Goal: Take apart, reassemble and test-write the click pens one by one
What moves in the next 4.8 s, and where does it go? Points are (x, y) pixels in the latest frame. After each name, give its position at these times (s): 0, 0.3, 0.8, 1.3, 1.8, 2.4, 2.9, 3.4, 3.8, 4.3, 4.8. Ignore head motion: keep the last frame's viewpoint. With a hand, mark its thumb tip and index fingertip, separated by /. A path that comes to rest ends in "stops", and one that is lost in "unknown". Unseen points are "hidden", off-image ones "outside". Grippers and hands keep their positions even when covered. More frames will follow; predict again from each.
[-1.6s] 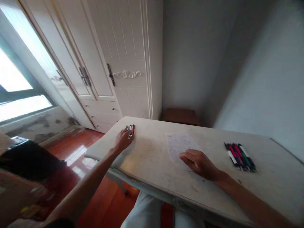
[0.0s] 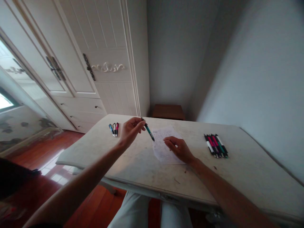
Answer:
teal click pen barrel: (149, 131) (170, 126) (164, 126) (169, 130) (172, 130) (173, 129) (172, 130) (170, 129) (173, 129) (170, 127) (170, 127)
left hand: (145, 122)/(145, 124) (163, 122)/(161, 124) (164, 125)/(168, 126) (169, 133)/(169, 132) (168, 132)/(165, 127) (164, 127)/(163, 131) (163, 126)/(159, 135) (162, 124)/(159, 136) (166, 129)/(164, 130) (161, 124)/(160, 133) (161, 124)/(161, 132)
right hand: (166, 142)/(164, 143) (178, 128)/(174, 129) (172, 133)/(170, 140) (187, 124)/(179, 130) (184, 126)/(187, 138) (186, 125)/(186, 135) (186, 126)/(186, 136) (183, 127)/(183, 135) (188, 124)/(187, 133) (182, 127)/(183, 128) (187, 125)/(183, 133)

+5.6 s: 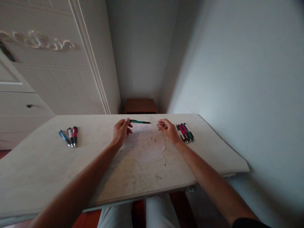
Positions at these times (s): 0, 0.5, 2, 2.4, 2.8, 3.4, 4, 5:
teal click pen barrel: (138, 122) (136, 124) (139, 125) (140, 125) (144, 126) stops
left hand: (130, 118)/(130, 125) (129, 118)/(129, 123) (132, 120)/(133, 124) (132, 120)/(133, 124) (135, 123)/(136, 126) (142, 127)/(142, 125) (140, 127)/(139, 129) (137, 123)/(136, 133)
right hand: (158, 126)/(158, 124) (164, 130)/(160, 130) (162, 130)/(161, 129) (162, 128)/(161, 126) (158, 126)/(155, 130) (155, 128)/(155, 134) (153, 130)/(154, 135) (155, 127)/(155, 133)

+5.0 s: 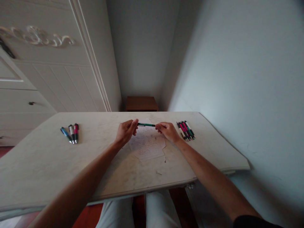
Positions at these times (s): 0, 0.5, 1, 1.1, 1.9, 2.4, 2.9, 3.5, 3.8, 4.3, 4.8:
teal click pen barrel: (145, 125) (146, 124) (146, 123) (146, 124) (145, 127) (147, 125) (145, 125) (144, 124) (143, 125) (140, 130) (139, 128)
thin ink refill: hidden hidden hidden hidden hidden hidden hidden (152, 123) (152, 126) (152, 130) (154, 129)
left hand: (137, 120)/(137, 130) (141, 122)/(138, 127) (142, 125)/(139, 121) (141, 123)/(139, 126) (141, 123)/(140, 126) (143, 126)/(141, 128) (145, 129)/(140, 121) (140, 123)/(138, 126) (140, 126)/(138, 124) (137, 128)/(138, 129) (135, 125)/(137, 127)
right hand: (156, 125)/(156, 130) (156, 124)/(155, 129) (156, 124)/(156, 128) (156, 125)/(156, 128) (154, 129)/(155, 128) (156, 127)/(157, 127) (156, 127)/(157, 126) (158, 125)/(159, 124) (159, 127)/(160, 126) (160, 130)/(161, 129) (163, 130)/(163, 128)

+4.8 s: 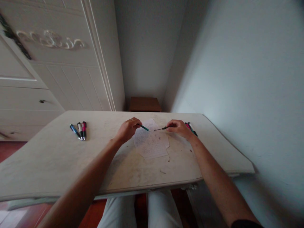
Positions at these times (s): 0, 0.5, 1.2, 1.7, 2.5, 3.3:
black pen grip section: (166, 127) (166, 127) (161, 128) (159, 129) (162, 128) (165, 126)
thin ink refill: (158, 129) (157, 129) (153, 128) (152, 129) (154, 131) (148, 127)
left hand: (140, 125)/(142, 126) (140, 130)/(140, 129) (147, 131)/(149, 128) (147, 130)/(150, 130) (145, 129)/(151, 131) (141, 127)/(144, 128)
right hand: (167, 130)/(167, 128) (167, 130)/(167, 128) (161, 130)/(162, 129) (160, 130)/(160, 129) (163, 129)/(161, 129) (166, 126)/(164, 126)

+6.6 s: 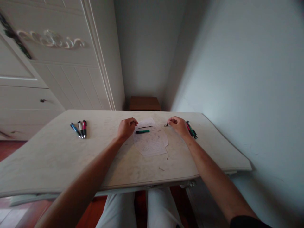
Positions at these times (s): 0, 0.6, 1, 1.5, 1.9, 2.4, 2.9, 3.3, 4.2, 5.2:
teal click pen barrel: (143, 132) (143, 132) (143, 132) (143, 132) (143, 132) (143, 132) (143, 132) (143, 132) (138, 129) (131, 132)
thin ink refill: (145, 127) (145, 127) (145, 127) (145, 127) (145, 127) (148, 126) (151, 129) stops
left hand: (133, 124)/(138, 125) (134, 125)/(138, 126) (134, 125)/(139, 126) (134, 124)/(139, 124) (140, 125)/(141, 125) (144, 128)/(145, 127) (147, 133)/(149, 128) (147, 133)/(150, 129) (141, 129)/(145, 127) (145, 132)/(148, 130)
right hand: (168, 121)/(168, 122) (166, 123)/(167, 125) (165, 124)/(168, 125) (169, 117)/(169, 118) (169, 117)/(168, 118) (160, 128)/(158, 127) (157, 131)/(154, 128) (156, 132)/(154, 131) (156, 132)/(155, 133) (158, 132)/(158, 133)

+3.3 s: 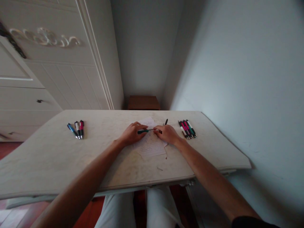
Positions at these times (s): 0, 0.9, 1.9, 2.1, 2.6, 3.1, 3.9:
teal click pen barrel: (143, 131) (137, 128) (130, 132) stops
thin ink refill: (151, 129) (149, 130) (150, 131) (154, 124) (157, 120) stops
left hand: (145, 132)/(148, 128) (140, 129)/(143, 126) (144, 132)/(147, 130) (146, 132)/(149, 130) (151, 134)/(153, 133) (150, 134)/(153, 133) (150, 133)/(151, 134)
right hand: (154, 131)/(153, 130) (155, 131)/(154, 132) (156, 131)/(157, 132) (160, 127)/(159, 127) (162, 125)/(160, 125) (161, 125)/(159, 125) (161, 123)/(160, 124)

